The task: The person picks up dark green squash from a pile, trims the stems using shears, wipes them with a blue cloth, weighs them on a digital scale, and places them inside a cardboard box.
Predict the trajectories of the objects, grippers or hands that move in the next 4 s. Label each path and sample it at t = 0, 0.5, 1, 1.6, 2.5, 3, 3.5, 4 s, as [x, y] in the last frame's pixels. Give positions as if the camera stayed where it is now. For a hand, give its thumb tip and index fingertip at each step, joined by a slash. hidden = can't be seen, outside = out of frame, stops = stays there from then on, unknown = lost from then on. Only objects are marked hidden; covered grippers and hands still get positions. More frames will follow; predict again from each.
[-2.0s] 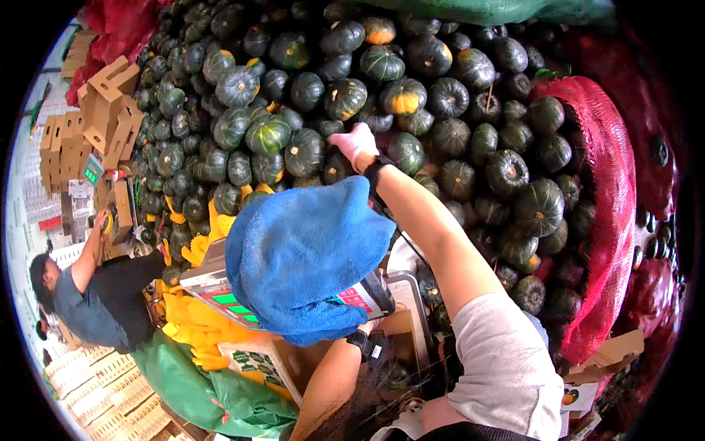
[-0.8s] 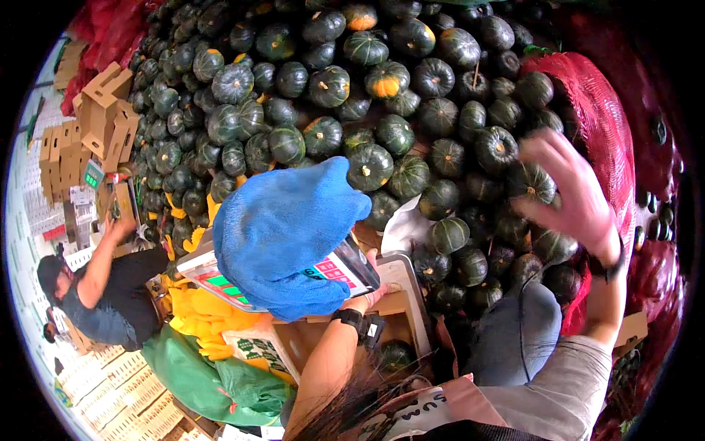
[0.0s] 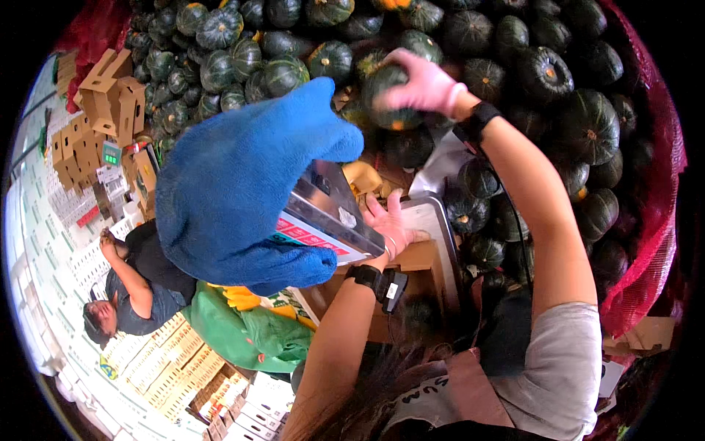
green squash with orange base: [391, 97] [476, 84] [551, 229] [438, 393] [338, 316] [348, 310] [345, 319] [344, 319]
small dark green squash: [480, 178] [480, 178] [480, 178] [480, 178] [480, 178] [480, 178] [472, 188] [582, 166]
left hand: [424, 235]/[394, 189] [422, 228]/[389, 180] [371, 246]/[360, 207] [338, 361]/[339, 327] [306, 321]/[340, 297] [309, 330]/[343, 296] [306, 340]/[335, 305] [302, 339]/[334, 305]
right hand: [385, 96]/[377, 62] [509, 53]/[464, 39] [582, 199]/[546, 144] [442, 388]/[456, 351] [482, 275]/[507, 250] [491, 260]/[510, 246] [469, 209]/[450, 172] [505, 262]/[521, 253]

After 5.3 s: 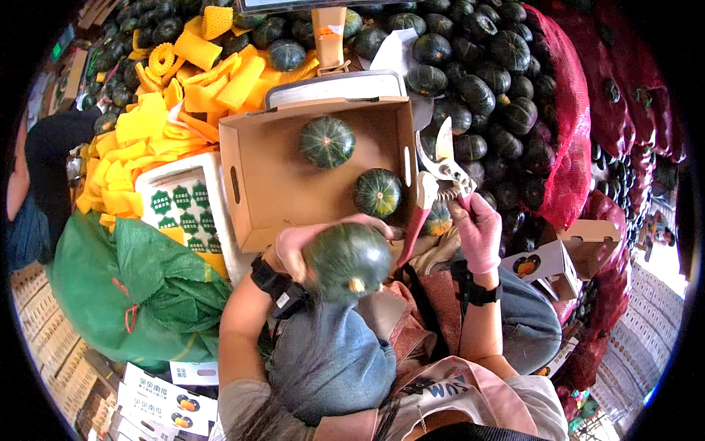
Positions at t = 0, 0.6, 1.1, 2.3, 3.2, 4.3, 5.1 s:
green squash with orange base: [347, 262] [389, 282] [325, 203] outside [515, 435] [315, 184] [323, 198]
red-handled pruning shears: [443, 182] [398, 181] [384, 158] [506, 377] [481, 321] [466, 226] [462, 220]
left hand: [293, 276]/[382, 225] [334, 320]/[422, 251] [273, 211]/[333, 156] outside/[494, 431] [472, 432]/outside [330, 208]/[311, 156] [308, 192]/[305, 168]
right hand: [452, 201]/[457, 208] [394, 186]/[384, 183] [397, 191]/[398, 171] [481, 422]/[498, 393] [471, 386]/[482, 354] [465, 214]/[455, 227] [448, 221]/[445, 227]

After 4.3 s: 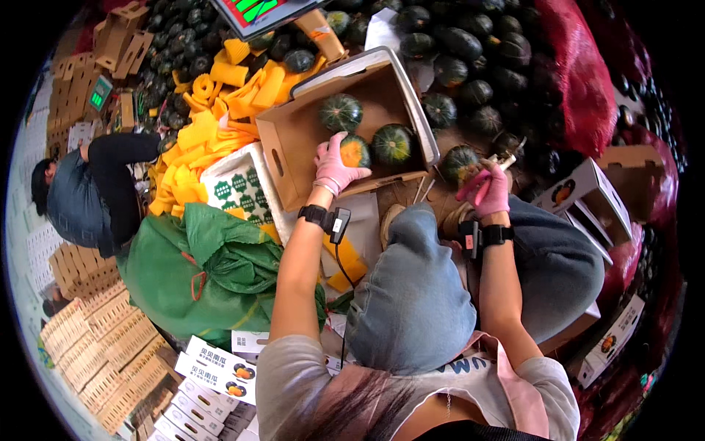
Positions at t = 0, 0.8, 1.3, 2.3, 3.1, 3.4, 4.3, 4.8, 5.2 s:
red-handled pruning shears: [496, 169] [489, 161] [457, 166] [476, 148] [539, 70] [460, 33] [448, 100] [435, 141] [426, 141]
green squash with orange side: [459, 44] [459, 44] [459, 44] [459, 44] [459, 44] [456, 42] [391, 128] [374, 115] [364, 108]
left hand: [365, 170]/[341, 129] [342, 157]/[338, 140] [370, 131]/[381, 115] [385, 194]/[394, 175] [358, 177]/[359, 156] [371, 173]/[375, 151] [353, 99]/[397, 97] [343, 123]/[355, 87] [374, 134]/[345, 83]
right hand: [490, 155]/[482, 169] [471, 162]/[471, 170] [438, 176]/[445, 164] [459, 161]/[480, 160] [526, 78]/[538, 73] [471, 45]/[478, 32] [439, 116]/[454, 101] [439, 165]/[456, 146] [434, 167]/[451, 144]

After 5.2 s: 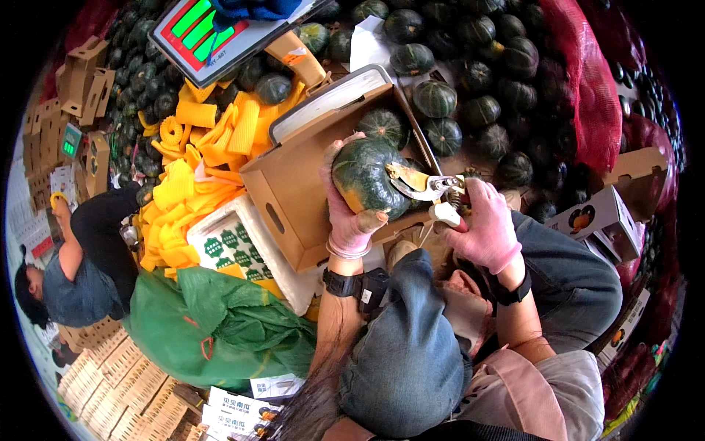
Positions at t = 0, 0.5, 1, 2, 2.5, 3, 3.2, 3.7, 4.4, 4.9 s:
large ribbed dark green squash: [520, 56] [520, 56] [520, 56] [521, 59] [434, 148] [354, 192] [330, 199] [293, 178] stops
red-handled pruning shears: [438, 190] [479, 114] [427, 103] [503, 87] [494, 111] [446, 166] [476, 170] [518, 159] [502, 150] [523, 148]
green squash with orange side: [371, 178] [382, 118] [374, 164] [335, 156] [326, 157] [326, 157] [326, 157] [326, 157] [339, 156] [395, 150]
left hand: [388, 215]/[338, 134] [396, 124]/[348, 99] [360, 167]/[356, 132] [332, 166]/[294, 148] [422, 167]/[395, 115] [312, 182]/[349, 149] [271, 206]/[309, 158] [305, 174]/[280, 166] [368, 179]/[343, 134] [411, 170]/[383, 98]
right hand: [450, 220]/[467, 190] [486, 129]/[496, 121] [416, 150]/[429, 112] [515, 94]/[516, 76] [467, 145]/[451, 114] [425, 207]/[430, 170] [454, 193]/[461, 163] [496, 168]/[500, 160] [491, 167]/[518, 156] [521, 186]/[510, 124]

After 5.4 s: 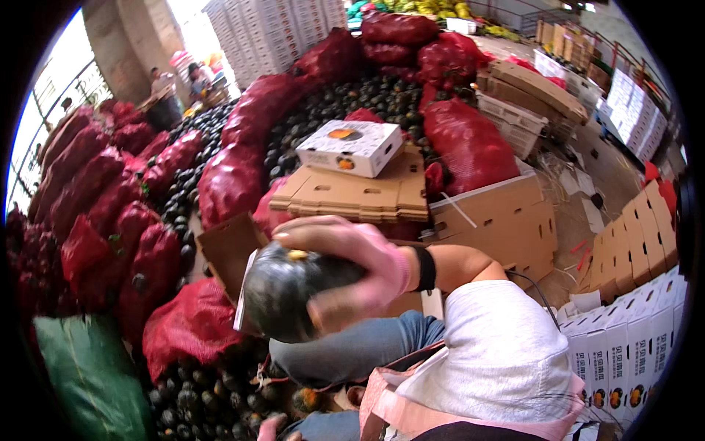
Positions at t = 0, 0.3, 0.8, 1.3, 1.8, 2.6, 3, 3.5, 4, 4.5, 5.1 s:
red-handled pruning shears: [256, 376] [256, 376] [256, 376] [256, 376] [256, 376] [256, 376] [256, 376] [256, 383] stops
green squash with orange side: [300, 291] [455, 216] hidden hidden hidden hidden hidden hidden hidden hidden hidden
striped gray-green squash: hidden hidden hidden hidden hidden [237, 373] [224, 383] outside outside outside outside
left hand: [268, 413]/[253, 406] [281, 423]/[275, 406] [286, 424]/[276, 407] [292, 431]/[278, 412] outside outside outside outside outside outside outside
right hand: [325, 332]/[305, 265] [432, 263]/[468, 251] [519, 3]/outside [431, 194]/[407, 190] outside [245, 369]/[238, 380] [227, 382]/[215, 378] [259, 433]/[246, 431] [251, 399]/[242, 400] [255, 390]/[250, 390] [254, 380]/[248, 380]

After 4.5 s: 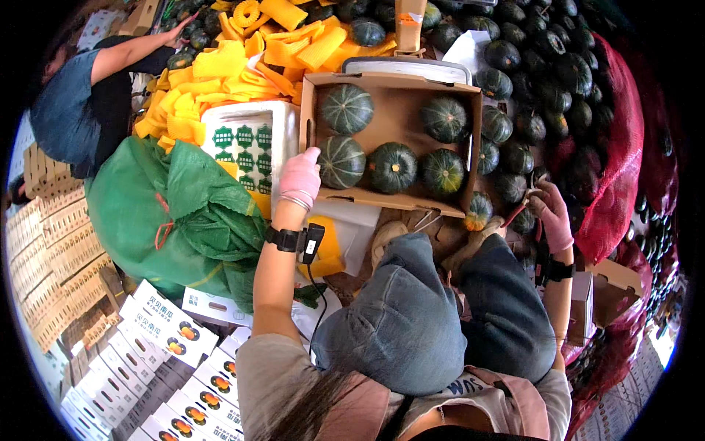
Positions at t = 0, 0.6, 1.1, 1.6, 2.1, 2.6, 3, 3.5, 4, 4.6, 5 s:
red-handled pruning shears: [530, 197] [532, 200] [546, 198] [546, 198] [546, 198] [546, 198] [546, 198] [546, 198] [526, 200] [547, 195] [515, 271]
dark green squash with orange spot: [486, 157] [486, 157] [486, 157] [486, 157] [486, 157] [486, 157] [479, 150] [451, 138] [411, 140] [392, 108] [387, 102]
left hand: [319, 161]/[316, 143] [284, 156]/[278, 146] [351, 126]/[343, 91] [351, 97]/[339, 81] [349, 97]/[336, 78] [347, 96]/[336, 78] [349, 98]/[337, 80] [362, 101]/[343, 76] [417, 109]/[395, 76] [400, 114]/[359, 74] [395, 122]/[364, 74]
right hand: [533, 198]/[534, 180] [538, 197]/[541, 184] [576, 202]/[586, 187] [518, 171]/[526, 161] [522, 173]/[534, 144] [485, 169]/[477, 145] [470, 165]/[484, 131] [456, 174]/[468, 126] [515, 218]/[535, 221] [554, 214]/[554, 215] [522, 298]/[512, 262]

